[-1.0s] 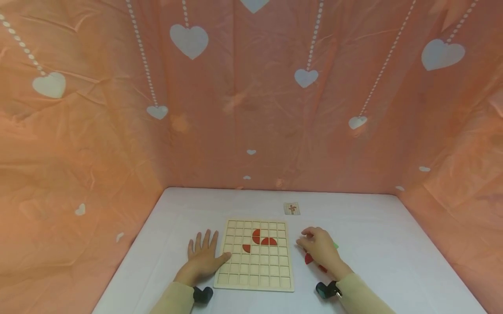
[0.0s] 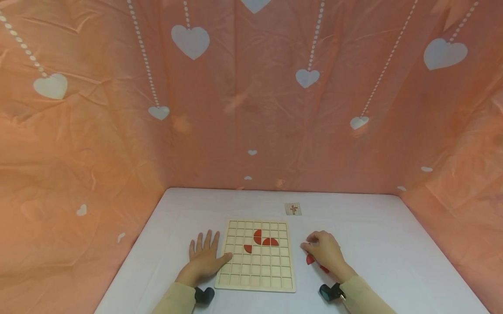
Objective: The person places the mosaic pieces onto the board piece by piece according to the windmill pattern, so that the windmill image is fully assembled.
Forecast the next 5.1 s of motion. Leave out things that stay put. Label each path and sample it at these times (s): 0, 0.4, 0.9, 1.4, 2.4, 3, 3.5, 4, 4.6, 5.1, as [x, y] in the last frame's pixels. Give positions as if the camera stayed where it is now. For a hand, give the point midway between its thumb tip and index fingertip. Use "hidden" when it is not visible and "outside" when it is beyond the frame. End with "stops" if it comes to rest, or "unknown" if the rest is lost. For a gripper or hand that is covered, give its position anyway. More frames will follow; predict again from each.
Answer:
red quarter-circle tile: [307, 245] [307, 246] [306, 245] [303, 241] [265, 244] [256, 248] stops
right hand: [302, 244] [304, 246] [303, 245] [301, 238] [263, 242] [253, 246] [253, 248] [254, 247] [292, 241] [311, 247]

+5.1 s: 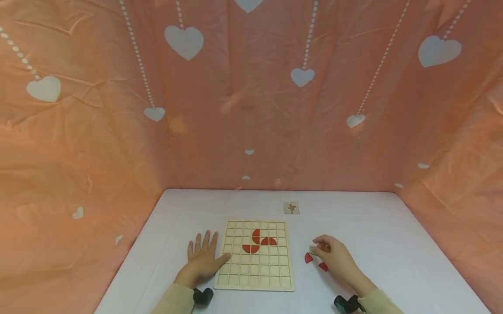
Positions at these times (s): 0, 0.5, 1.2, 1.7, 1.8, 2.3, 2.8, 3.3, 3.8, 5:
red quarter-circle tile: [323, 266] [323, 266] [324, 265] [323, 264] [323, 264] [323, 264] [290, 247] [265, 247] stops
right hand: [309, 246] [311, 253] [321, 266] [320, 266] [320, 265] [320, 264] [288, 248] [262, 247] [260, 250] [267, 249]

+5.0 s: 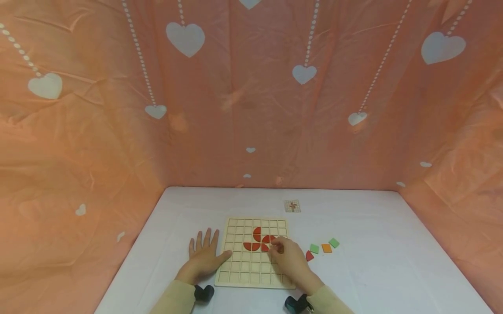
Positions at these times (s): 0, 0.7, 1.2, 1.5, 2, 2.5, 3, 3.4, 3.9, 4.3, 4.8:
red quarter-circle tile: [310, 256] [309, 254] [307, 255] [306, 255] [306, 256] [300, 251] [278, 253] [265, 258] stops
right hand: [268, 248] [307, 257] [306, 259] [306, 259] [305, 260] [299, 254] [276, 253] [262, 256] [260, 256] [260, 256] [265, 253]

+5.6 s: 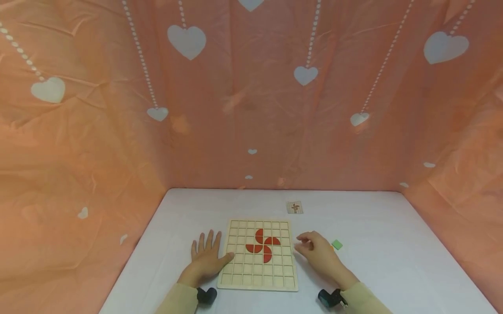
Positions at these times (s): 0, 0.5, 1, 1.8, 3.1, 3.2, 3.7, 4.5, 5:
green square tile: [316, 249] [316, 248] [317, 250] [317, 250] [285, 248] [279, 250] [259, 257] stops
right hand: [293, 244] [313, 247] [312, 251] [313, 252] [284, 247] [278, 248] [257, 255] [254, 258] [253, 260]

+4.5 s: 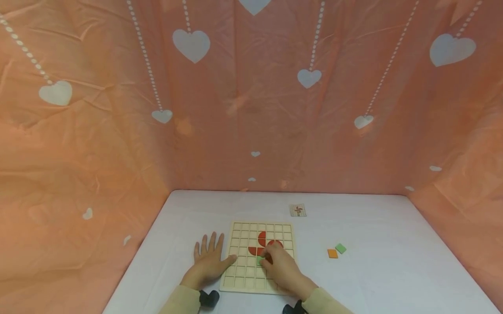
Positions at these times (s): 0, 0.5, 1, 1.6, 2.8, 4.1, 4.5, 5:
orange square tile: [332, 254] [332, 254] [332, 254] [332, 252] [333, 252] [307, 257] [283, 262] [261, 270]
right hand: [257, 261] [256, 263] [284, 247] [326, 249] [327, 253] [304, 255] [280, 259] [256, 269]

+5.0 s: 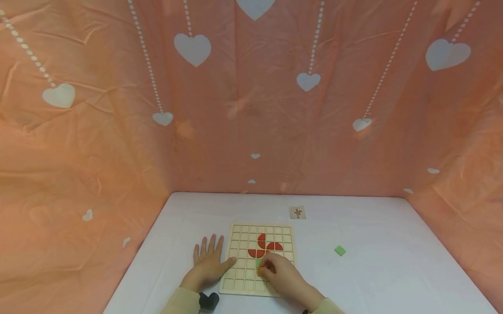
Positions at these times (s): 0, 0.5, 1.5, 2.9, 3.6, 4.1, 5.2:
right hand: [256, 271] [255, 274] [256, 274] [337, 249] stops

